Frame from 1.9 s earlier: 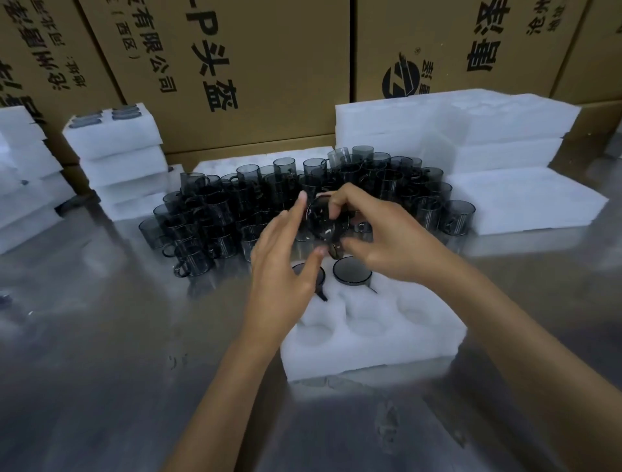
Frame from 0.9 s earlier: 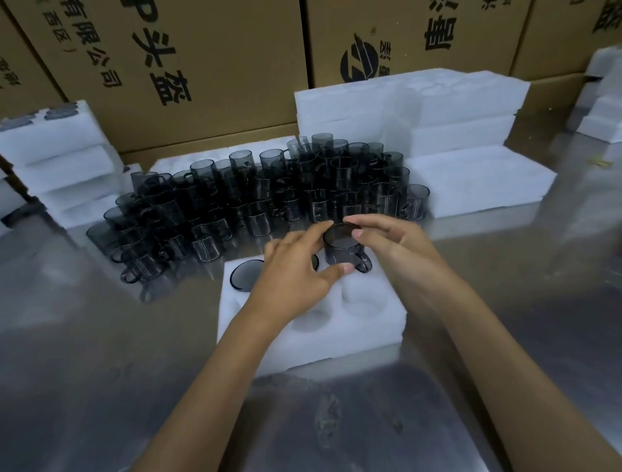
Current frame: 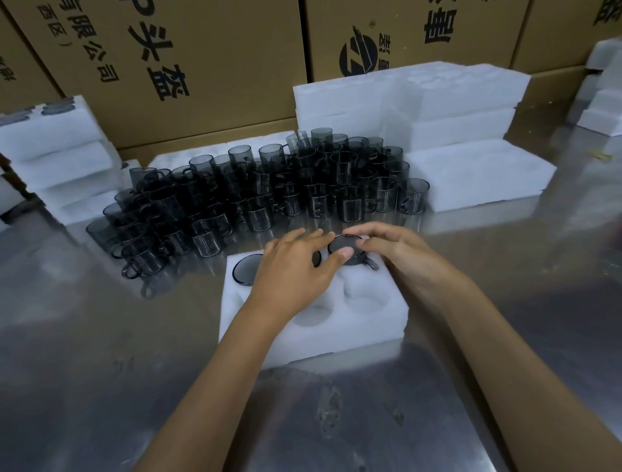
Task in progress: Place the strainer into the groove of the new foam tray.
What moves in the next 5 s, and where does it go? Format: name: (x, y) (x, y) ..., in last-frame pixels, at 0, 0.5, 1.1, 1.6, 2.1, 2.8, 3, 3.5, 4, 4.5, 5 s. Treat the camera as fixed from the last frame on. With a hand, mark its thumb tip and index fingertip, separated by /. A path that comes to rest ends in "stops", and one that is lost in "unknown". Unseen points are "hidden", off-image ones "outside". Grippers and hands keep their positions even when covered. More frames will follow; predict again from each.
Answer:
white foam tray: (315, 302) (315, 302) (314, 298) (309, 298) (285, 284) (281, 288) stops
smoky glass cup with handle: (347, 250) (347, 252) (309, 242) stops
smoky glass cup with handle: hidden hidden hidden (353, 183) (296, 189) (305, 253) (308, 261) (312, 271) (317, 279) (320, 284) (315, 283)
left hand: (347, 250)/(334, 229) (349, 251)/(335, 231) (329, 269)/(337, 233) (343, 283)/(335, 233) (308, 242)/(298, 201) (335, 280)/(308, 229) (336, 290)/(308, 245) (312, 271)/(315, 245) (315, 275)/(315, 256) (319, 278)/(316, 242) (321, 273)/(316, 245)
right hand: (356, 244)/(344, 233) (357, 247)/(347, 230) (372, 189)/(364, 171) (355, 179)/(356, 172) (320, 208)/(329, 194) (327, 272)/(312, 226) (325, 281)/(311, 238) (321, 289)/(324, 249) (338, 263)/(324, 253) (336, 272)/(328, 245) (338, 215)/(351, 213)

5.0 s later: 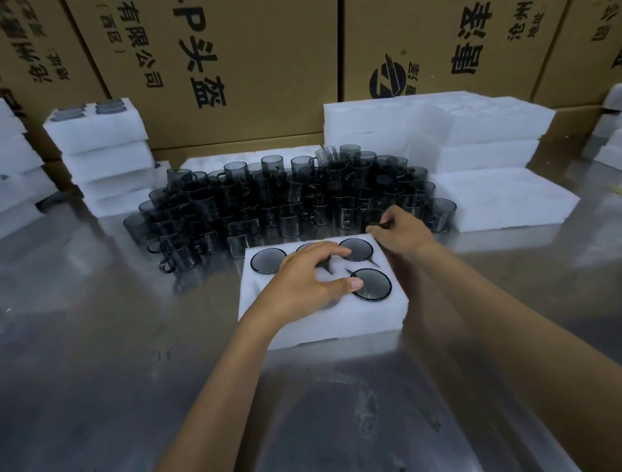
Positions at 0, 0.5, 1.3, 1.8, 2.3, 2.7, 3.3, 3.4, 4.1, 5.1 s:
smoky glass cup with handle: (383, 224) (360, 201) (327, 276) (322, 288) (323, 290) (322, 294) (321, 293) (313, 294) stops
smoky glass cup with handle: hidden hidden hidden hidden hidden (243, 236) (243, 236) (243, 236) (236, 238) (294, 223)
left hand: (360, 279)/(354, 253) (301, 222)/(297, 197) (309, 267)/(310, 241) (305, 287)/(304, 268) (310, 293)/(297, 238) (309, 296)/(264, 231) (306, 289)/(267, 236) (291, 260)/(266, 237) (203, 261)/(213, 251) (285, 235)/(279, 206)
right hand: (368, 227)/(380, 227) (359, 225)/(375, 205) (334, 292)/(326, 250) (327, 305)/(319, 265) (335, 284)/(324, 265) (332, 283)/(330, 225) (329, 279)/(330, 226) (314, 263)/(317, 214) (224, 254)/(241, 243) (303, 251)/(299, 192)

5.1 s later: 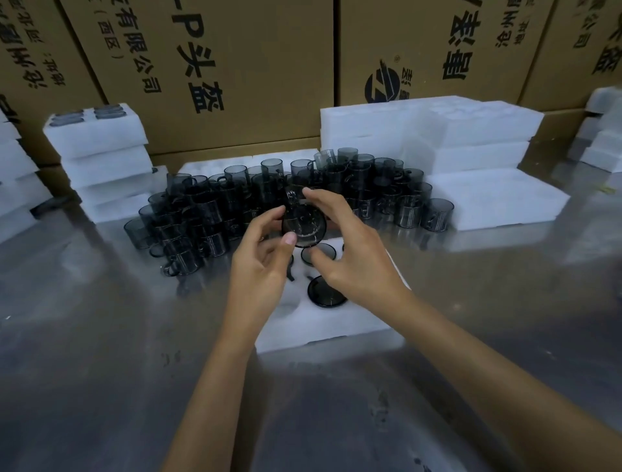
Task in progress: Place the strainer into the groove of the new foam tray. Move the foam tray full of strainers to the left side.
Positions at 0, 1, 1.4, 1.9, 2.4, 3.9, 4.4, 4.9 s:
white foam tray: (328, 297) (328, 297) (328, 297) (328, 297) (326, 293) (304, 236) (180, 244) (70, 252)
smoky glass cup with handle: (360, 248) (360, 248) (360, 248) (360, 248) (360, 248) (343, 197) (192, 210) (65, 221)
smoky glass cup with handle: (378, 282) (378, 282) (378, 282) (378, 282) hidden (354, 237) (215, 223) (107, 212)
smoky glass cup with handle: (328, 291) (328, 291) (328, 291) (328, 291) (328, 291) (302, 244) (189, 234) (100, 227)
smoky glass cup with handle: (304, 222) (293, 267) (279, 289) (279, 295) (279, 301) (245, 253) (158, 248) (91, 244)
left hand: (294, 234)/(288, 206) (287, 251)/(281, 249) (266, 281)/(268, 277) (267, 287)/(264, 269) (268, 299)/(263, 271) (245, 246)/(248, 227) unknown
right hand: (312, 251)/(307, 193) (282, 287)/(286, 240) (268, 312)/(269, 266) (287, 273)/(277, 272) (284, 280)/(271, 276) (391, 223)/(359, 231) (376, 249)/(353, 264) (357, 259)/(341, 275)

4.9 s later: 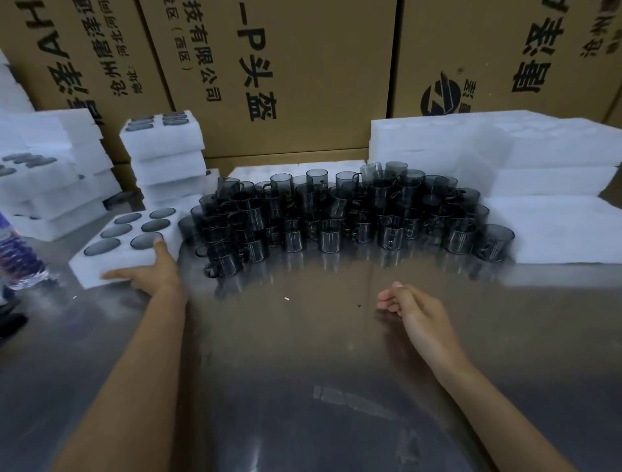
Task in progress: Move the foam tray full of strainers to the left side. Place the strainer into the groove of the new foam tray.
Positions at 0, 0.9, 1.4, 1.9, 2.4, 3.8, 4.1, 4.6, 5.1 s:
white foam tray: (128, 245) (148, 232) stops
white foam tray: (556, 228) (556, 228) (556, 228) (556, 228) (477, 184) (393, 299) (398, 339) stops
smoky glass cup with handle: (127, 218) (148, 207) stops
smoky glass cup with handle: (162, 212) (178, 203) stops
smoky glass cup with handle: (155, 225) (171, 216) stops
smoky glass cup with handle: (146, 240) (162, 231) stops
smoky glass cup with handle: (494, 242) (494, 242) (494, 242) (494, 242) hidden (473, 207) (371, 234) (353, 246) (350, 261)
left hand: (154, 240)/(106, 282) (173, 257)/(162, 255) (380, 273)/(377, 250) (378, 276)/(381, 275) (345, 247)/(348, 244) (331, 266)/(328, 245) (352, 257)/(340, 211) (351, 265)/(340, 219) (351, 284)/(344, 234)
right hand: (397, 283)/(378, 299) (395, 284)/(378, 300) (432, 281)/(429, 258) (529, 260)/(536, 228) (460, 244)/(451, 210) (458, 214)/(461, 218) (365, 254)/(375, 239) (355, 268)/(362, 220) (351, 265)/(356, 229)

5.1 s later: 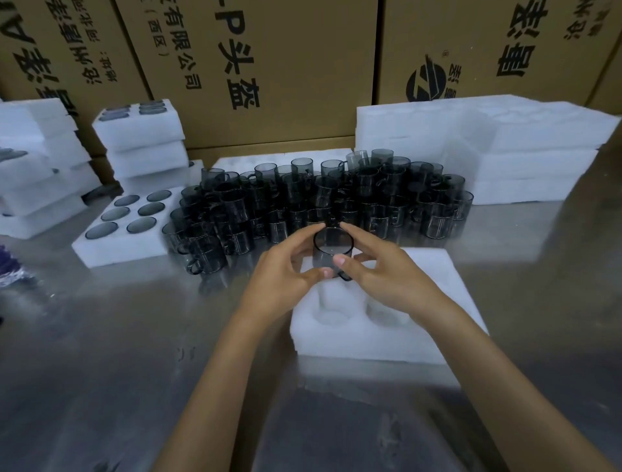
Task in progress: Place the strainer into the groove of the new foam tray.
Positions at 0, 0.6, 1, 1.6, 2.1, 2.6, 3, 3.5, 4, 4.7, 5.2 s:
smoky glass cup with handle: (333, 250) (338, 272) (335, 279) (336, 283) stops
smoky glass cup with handle: hidden (315, 226) (315, 226) (315, 226) (315, 226) (315, 226) (312, 234) (327, 217) (360, 237) (386, 271) (385, 279)
left hand: (334, 272)/(326, 222) (334, 296)/(335, 249) (327, 273)/(333, 252) (336, 290)/(323, 249) (333, 292)/(321, 265) (272, 243)/(286, 256) (279, 253)/(293, 258) (312, 239)/(303, 197) (363, 263)/(346, 219) (400, 296)/(370, 267) (382, 272)/(369, 255)
right hand: (334, 254)/(339, 217) (340, 282)/(343, 255) (344, 273)/(338, 259) (346, 284)/(339, 261) (346, 285)/(338, 257) (329, 225)/(321, 210) (307, 247)/(321, 239) (330, 243)/(331, 178) (367, 255)/(368, 217) (397, 258)/(393, 262) (397, 255)/(390, 270)

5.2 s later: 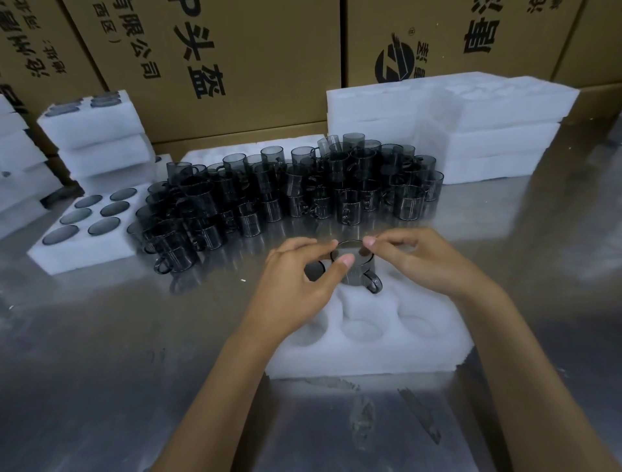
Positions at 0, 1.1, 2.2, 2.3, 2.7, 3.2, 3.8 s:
white foam tray: (365, 312) (365, 312) (319, 309) (319, 309) (313, 309) stops
smoky glass cup with handle: (354, 264) (354, 270) (316, 268) stops
smoky glass cup with handle: (349, 207) (349, 207) (354, 214) (356, 213) (341, 221) (358, 249) (363, 262)
left hand: (348, 257)/(338, 241) (355, 270)/(343, 255) (297, 260)/(300, 240) (295, 258)/(298, 240) (335, 247)/(321, 188) (364, 268)/(344, 217) (350, 256)/(348, 241)
right hand: (364, 239)/(359, 255) (368, 261)/(367, 244) (358, 230)/(360, 222) (360, 227)/(358, 219) (351, 245)/(334, 196) (377, 230)/(358, 225) (374, 246)/(359, 243)

